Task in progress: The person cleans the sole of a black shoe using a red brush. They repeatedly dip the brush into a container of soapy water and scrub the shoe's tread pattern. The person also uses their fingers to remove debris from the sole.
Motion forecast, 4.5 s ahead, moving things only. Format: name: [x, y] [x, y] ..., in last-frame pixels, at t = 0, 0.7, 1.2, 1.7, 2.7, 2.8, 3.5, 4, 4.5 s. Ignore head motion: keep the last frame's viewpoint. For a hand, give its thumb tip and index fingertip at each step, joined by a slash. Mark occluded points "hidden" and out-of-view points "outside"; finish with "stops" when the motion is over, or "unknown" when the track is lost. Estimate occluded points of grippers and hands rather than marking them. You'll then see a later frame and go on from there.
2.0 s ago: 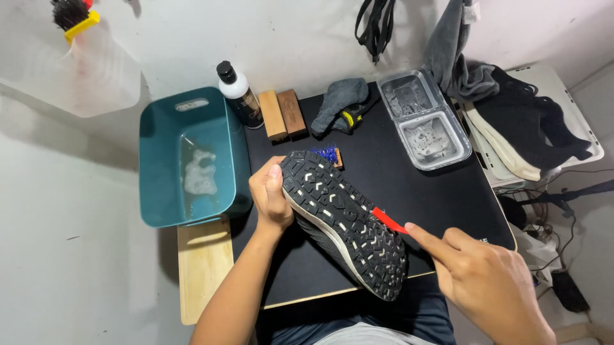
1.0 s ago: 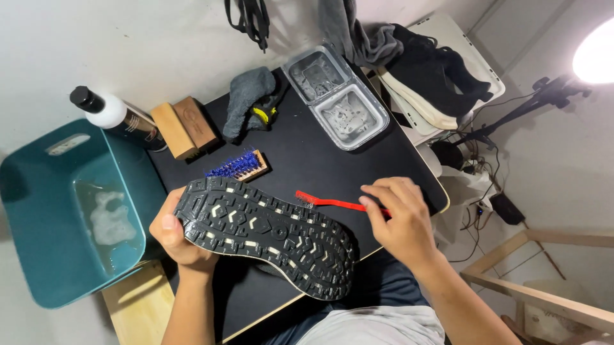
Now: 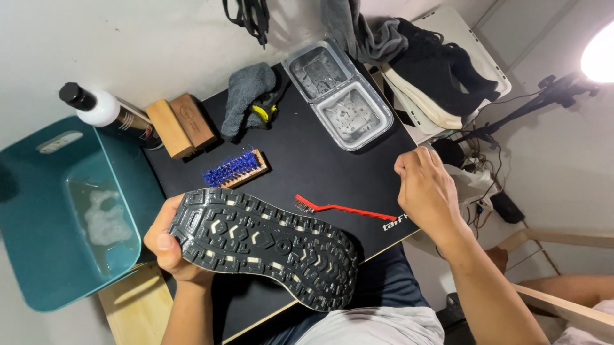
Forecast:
black shoe with treaded sole: [267, 244] [285, 261] [256, 274] [241, 278] [277, 273] stops
red-handled wire brush: [345, 210] [345, 210] [345, 210] [345, 210] [315, 200] [309, 192] [219, 172] [267, 178] [290, 193]
wooden brush with blue bristles: [236, 170] [236, 170] [236, 170] [236, 170] [236, 170] [236, 170] [205, 172] stops
left hand: [170, 238]/[203, 196] [205, 213]/[231, 199] [177, 217]/[195, 233] [165, 227]/[192, 238] [196, 265]/[235, 217] [198, 265]/[237, 215] [191, 270]/[236, 220] [191, 273]/[234, 220] [200, 266]/[238, 220]
right hand: [410, 171]/[408, 179] [215, 219]/[214, 233] [35, 228]/[54, 225] [39, 215]/[35, 213] [318, 199]/[319, 199] [311, 191]/[312, 190] [219, 178]/[194, 152] [273, 180]/[273, 175] [293, 105]/[298, 105]

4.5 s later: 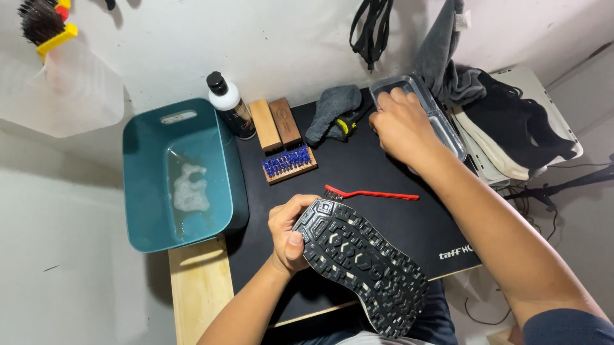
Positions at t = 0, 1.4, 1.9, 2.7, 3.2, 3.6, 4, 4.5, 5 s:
black shoe with treaded sole: [363, 264] [360, 271] [358, 271] [354, 272] [354, 271] [351, 271] [359, 270] [365, 262] [370, 267]
left hand: [301, 240]/[328, 211] [301, 242]/[329, 213] [300, 232]/[324, 209] [301, 233]/[324, 205] [303, 232]/[323, 203] [297, 233]/[323, 209] [300, 233]/[327, 208] [306, 235]/[332, 207] [306, 251]/[336, 220]
right hand: [376, 126]/[381, 127] [357, 133]/[368, 130] [204, 152]/[206, 156] [211, 145]/[175, 157] [211, 143]/[208, 146] [288, 128]/[289, 122] [406, 133]/[405, 140] [397, 200]/[394, 200] [397, 220]/[396, 220]

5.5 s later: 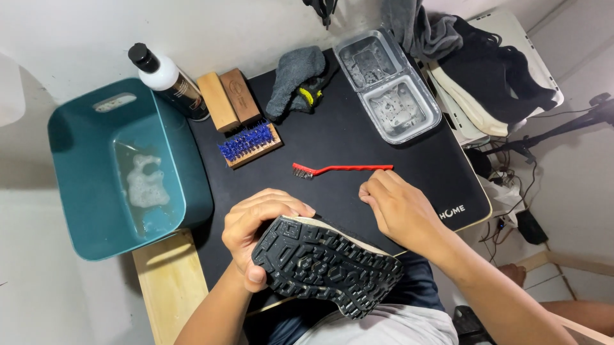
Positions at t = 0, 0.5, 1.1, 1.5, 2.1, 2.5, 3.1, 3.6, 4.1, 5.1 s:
black shoe with treaded sole: [326, 266] [326, 266] [326, 269] [318, 268] [305, 272] [305, 274] [299, 280] [319, 249] [329, 239] [332, 242]
red-handled wire brush: [343, 168] [343, 168] [343, 168] [343, 168] [343, 168] [343, 168] [343, 168] [357, 165] [424, 128] [431, 123]
left hand: [258, 272]/[296, 220] [251, 286]/[297, 222] [254, 288]/[295, 223] [250, 241]/[285, 200] [248, 234]/[278, 191] [251, 231]/[278, 194] [228, 261]/[272, 212] [240, 225]/[274, 191] [251, 200]/[284, 181] [256, 199]/[289, 177]
right hand: [371, 196]/[370, 201] [360, 200]/[360, 203] [365, 193]/[369, 192] [270, 170]/[273, 187] [87, 171]/[101, 177] [115, 159]/[103, 170] [306, 151]/[297, 148] [372, 167]/[370, 165] [443, 138]/[435, 132] [446, 129]/[447, 133]

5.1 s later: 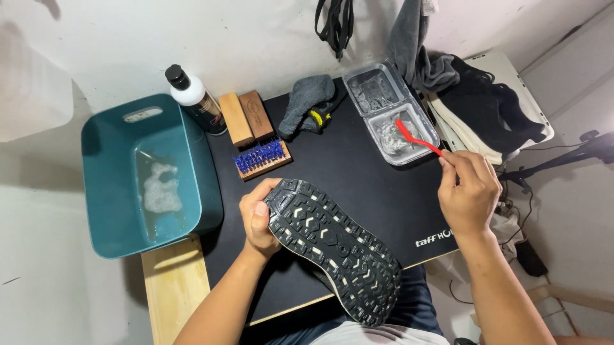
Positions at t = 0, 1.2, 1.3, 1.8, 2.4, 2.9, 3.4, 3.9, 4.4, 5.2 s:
black shoe with treaded sole: [336, 249] [338, 247] [337, 246] [338, 248] [342, 252] [338, 255] [338, 251] [337, 247] [332, 264] [330, 265]
red-handled wire brush: [430, 147] [442, 149] [441, 150] [441, 153] [433, 158] [428, 158] [430, 155] [425, 162] [374, 215] [350, 206]
left hand: [269, 205]/[298, 188] [270, 199]/[301, 184] [271, 198]/[300, 184] [273, 193]/[303, 181] [282, 193]/[307, 181] [275, 196]/[301, 188] [272, 195]/[301, 186] [275, 192]/[301, 184] [286, 200]/[312, 197] [292, 201]/[314, 197]
right hand: [444, 153]/[444, 157] [453, 160]/[454, 162] [451, 161]/[453, 167] [451, 164]/[451, 165] [443, 166]/[445, 167] [447, 170]/[448, 168] [451, 166]/[441, 152] [436, 164]/[437, 160] [385, 192]/[408, 208] [371, 176]/[394, 191]

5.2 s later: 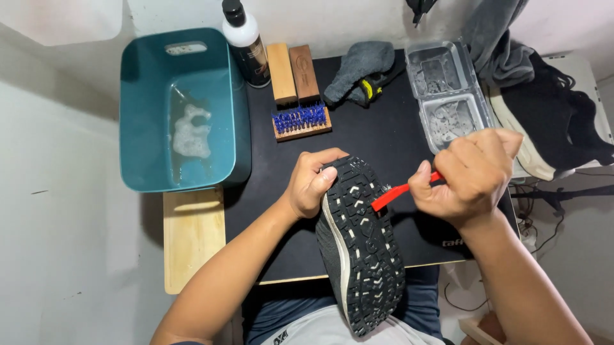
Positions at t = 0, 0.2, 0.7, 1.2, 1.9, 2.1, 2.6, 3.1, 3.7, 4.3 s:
red-handled wire brush: [408, 187] [395, 203] [392, 213] [405, 203] [402, 206] [403, 200] [402, 195] [391, 186] [417, 187] [441, 213]
left hand: [335, 170]/[355, 172] [337, 170]/[356, 167] [340, 168]/[359, 167] [340, 167]/[359, 166] [338, 168]/[355, 170] [338, 169]/[355, 170] [339, 168]/[356, 170] [340, 167]/[359, 165] [338, 169]/[355, 174] [320, 174]/[344, 167]
right hand: [429, 160]/[450, 181] [411, 179]/[430, 194] [407, 189]/[426, 205] [423, 177]/[439, 199] [431, 183]/[441, 209] [430, 181]/[438, 203] [431, 173]/[439, 200] [412, 164]/[423, 194] [442, 167]/[447, 202] [465, 193]/[443, 223]

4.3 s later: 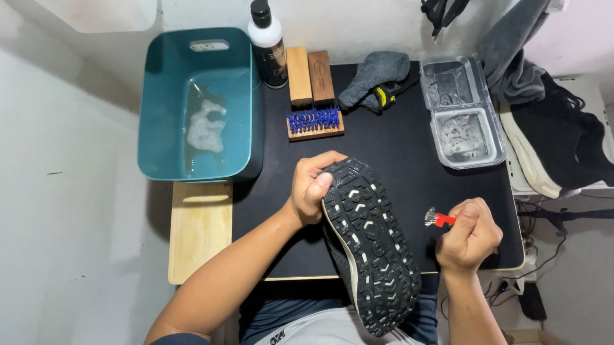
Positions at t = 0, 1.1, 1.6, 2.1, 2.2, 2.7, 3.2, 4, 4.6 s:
black shoe with treaded sole: [370, 245] [367, 251] [339, 221] [343, 222] [347, 228] [347, 239] [351, 244] [338, 225] [335, 225]
red-handled wire brush: [449, 220] [520, 220] [479, 267] [404, 223] [394, 224] [422, 198] [441, 205] [431, 219] [431, 221]
left hand: [335, 173]/[358, 168] [331, 294]/[295, 218] [321, 272]/[266, 225] [325, 279]/[284, 210] [308, 267]/[295, 219] [310, 273]/[298, 235] [313, 284]/[301, 245] [299, 266]/[288, 213] [302, 273]/[277, 216]
right hand: [474, 201]/[450, 230] [530, 222]/[492, 243] [489, 274]/[456, 301] [393, 208]/[421, 237] [378, 210]/[421, 241] [405, 182]/[453, 215] [429, 192]/[465, 226] [432, 207]/[444, 237] [430, 209]/[446, 240]

